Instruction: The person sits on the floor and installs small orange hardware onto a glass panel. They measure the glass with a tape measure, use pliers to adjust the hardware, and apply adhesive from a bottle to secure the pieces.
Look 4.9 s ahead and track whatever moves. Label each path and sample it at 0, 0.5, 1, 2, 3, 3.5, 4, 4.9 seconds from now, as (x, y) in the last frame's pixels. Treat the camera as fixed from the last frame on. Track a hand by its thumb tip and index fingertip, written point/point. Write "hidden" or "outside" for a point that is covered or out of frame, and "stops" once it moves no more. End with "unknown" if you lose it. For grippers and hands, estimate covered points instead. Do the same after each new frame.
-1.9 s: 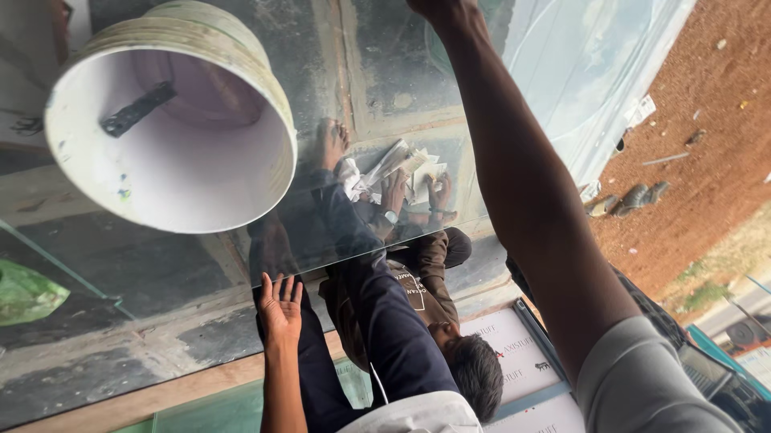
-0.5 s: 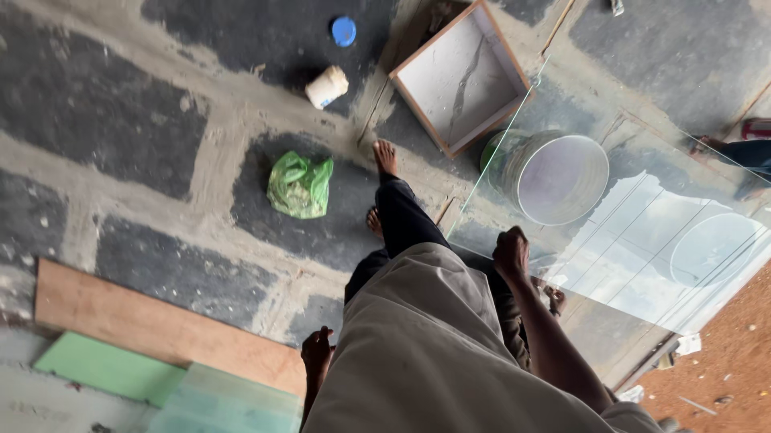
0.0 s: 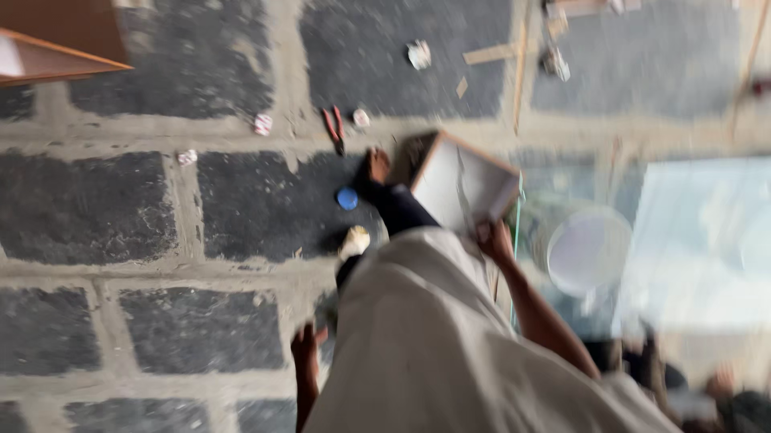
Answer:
small clear plastic packet: hidden hidden hidden hidden hidden hidden (371, 306) (416, 209)
left hand: (309, 305)/(311, 304) (262, 95)/(260, 101) outside (468, 185)/(484, 167) (397, 256)/(407, 259) (399, 236)/(406, 237) (399, 246)/(405, 247) (423, 211)/(421, 210)
right hand: (467, 221)/(471, 229) (474, 219)/(480, 213) (336, 192)/(330, 186) (381, 165)/(365, 186) unknown

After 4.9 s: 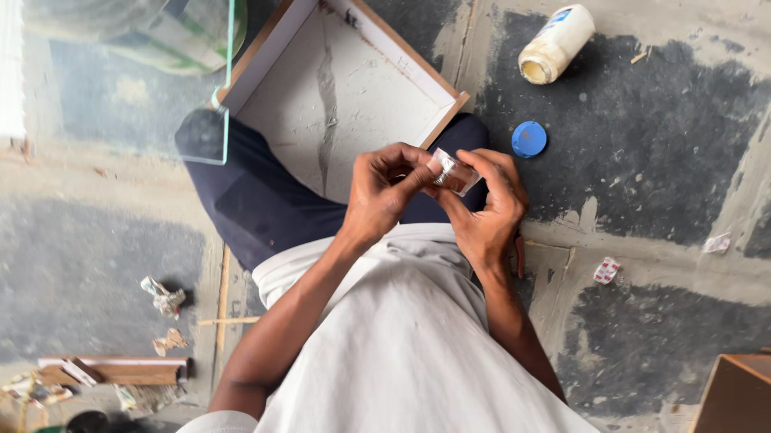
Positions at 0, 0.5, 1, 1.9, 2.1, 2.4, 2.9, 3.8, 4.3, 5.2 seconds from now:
orange glass hinge clamp: (458, 178) (425, 165) hidden hidden hidden hidden hidden hidden hidden (391, 162)
small clear plastic packet: (453, 172) (422, 159) (410, 148) (399, 147) (404, 149) (400, 176) (407, 189) (409, 173) (389, 166) (394, 153)
left hand: (437, 165)/(438, 163) (406, 159)/(404, 153) (390, 166)/(392, 148) (385, 165)/(392, 151) (390, 162)/(395, 151) (391, 180)/(414, 151) (409, 183)/(416, 166) (422, 175)/(416, 159) (382, 136)/(397, 155) (371, 133)/(383, 145)
right hand: (436, 182)/(463, 153) (416, 176)/(434, 153) (397, 166)/(421, 151) (396, 161)/(405, 145) (398, 163)/(411, 159) (406, 180)/(419, 174) (412, 186)/(423, 174) (420, 162)/(428, 159) (388, 175)/(391, 173) (408, 169)/(414, 154)

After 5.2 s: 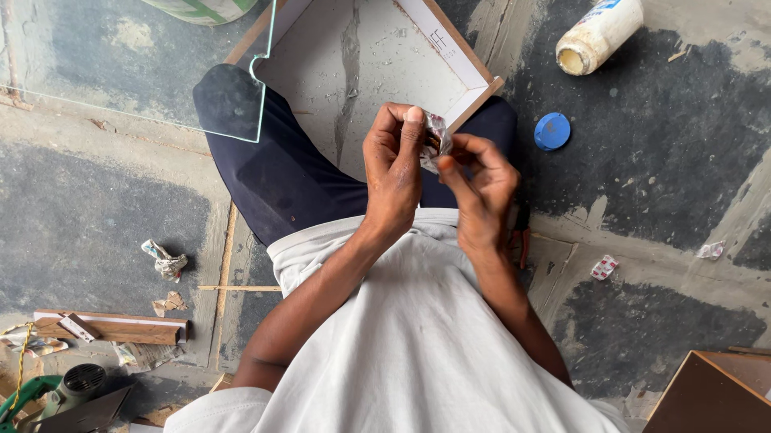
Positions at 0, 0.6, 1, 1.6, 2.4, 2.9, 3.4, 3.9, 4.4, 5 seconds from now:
orange glass hinge clamp: (430, 147) (435, 153) (462, 168) (474, 166) (525, 195) (554, 167) (310, 100) (287, 77) (260, 75) (253, 83)
small clear plastic packet: (435, 138) (441, 146) (459, 157) (479, 152) (534, 157) stops
left hand: (414, 114)/(423, 128) (437, 143)/(435, 133) (451, 155)/(460, 152) (454, 144)/(458, 153) (507, 164)/(499, 153) (365, 166)/(371, 161) (245, 148)/(243, 126) (266, 104)/(269, 100) (270, 112)/(273, 115) (269, 125)/(270, 127)
right hand: (447, 156)/(453, 140) (461, 149)/(480, 135) (486, 164)/(503, 155) (461, 177)/(477, 156) (521, 190)/(522, 195) (546, 173)/(551, 165) (332, 91)/(328, 95) (316, 68)/(317, 69) (290, 68)/(297, 74) (283, 78)/(288, 85)

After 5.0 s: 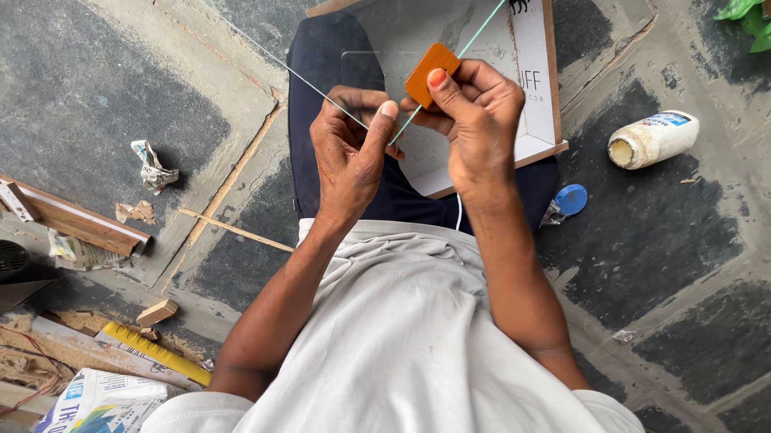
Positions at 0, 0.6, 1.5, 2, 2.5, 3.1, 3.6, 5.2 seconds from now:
orange glass hinge clamp: (431, 73) (438, 74) (452, 68) stops
white and purple tape measure: hidden hidden hidden hidden (479, 276) (476, 263) (589, 222) hidden
left hand: (391, 105)/(384, 105) (383, 95)/(379, 97) (361, 83)/(361, 18) (334, 83)/(343, 12) (335, 72)/(347, 8) (323, 81)/(334, 48) (552, 186)/(545, 172) outside
right hand: (438, 69)/(430, 74) (433, 57)/(420, 58) (585, 339)/(581, 332) (631, 349)/(633, 319) (471, 239)/(488, 243) (455, 250)/(471, 242) (547, 182)/(568, 159) unknown

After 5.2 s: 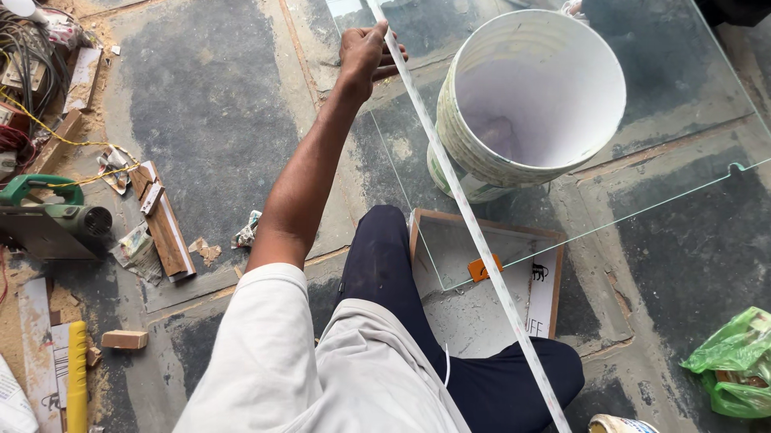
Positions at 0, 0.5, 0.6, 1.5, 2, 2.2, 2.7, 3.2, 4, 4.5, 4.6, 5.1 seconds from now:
white and purple tape measure: hidden hidden hidden outside outside outside outside outside (556, 354) outside hidden hidden
left hand: (384, 25)/(396, 38) (384, 32)/(395, 39) (386, 34)/(394, 41) (457, 310)/(460, 302) (462, 313)/(464, 319) (458, 312)/(462, 321) (465, 312)/(460, 322) (461, 309)/(457, 323) (463, 297)/(463, 305) (461, 294)/(463, 298) (460, 291)/(464, 295) (452, 272)/(458, 280)

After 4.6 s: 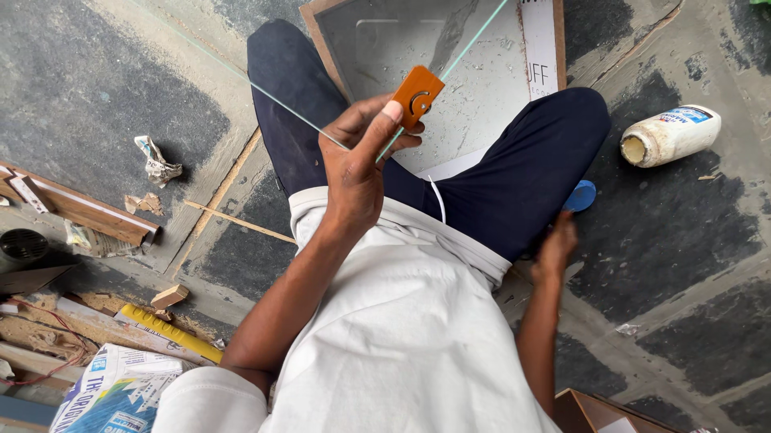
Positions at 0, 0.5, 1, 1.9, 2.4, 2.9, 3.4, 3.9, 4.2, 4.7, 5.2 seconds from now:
orange glass hinge clamp: (416, 96) (416, 96) (408, 97) (468, 127) (436, 109) (409, 100) stops
left hand: (394, 111)/(407, 104) (368, 88)/(388, 86) (370, 84)/(385, 105) (365, 89)/(377, 108) (369, 92)/(381, 110) (370, 94)/(383, 114) (370, 99)/(382, 119) (371, 99)/(383, 121) (372, 97)/(384, 120) (372, 97)/(386, 118) (368, 95)/(385, 110)
right hand: (558, 201)/(544, 200) (581, 174)/(584, 169) (429, 97)/(417, 96) (484, 130)/(476, 127) (458, 113)/(451, 114) (433, 102)/(430, 104) (441, 103)/(434, 97) (433, 103)/(429, 105) (440, 105)/(434, 95) (432, 109)/(424, 89) (426, 97)/(425, 83)

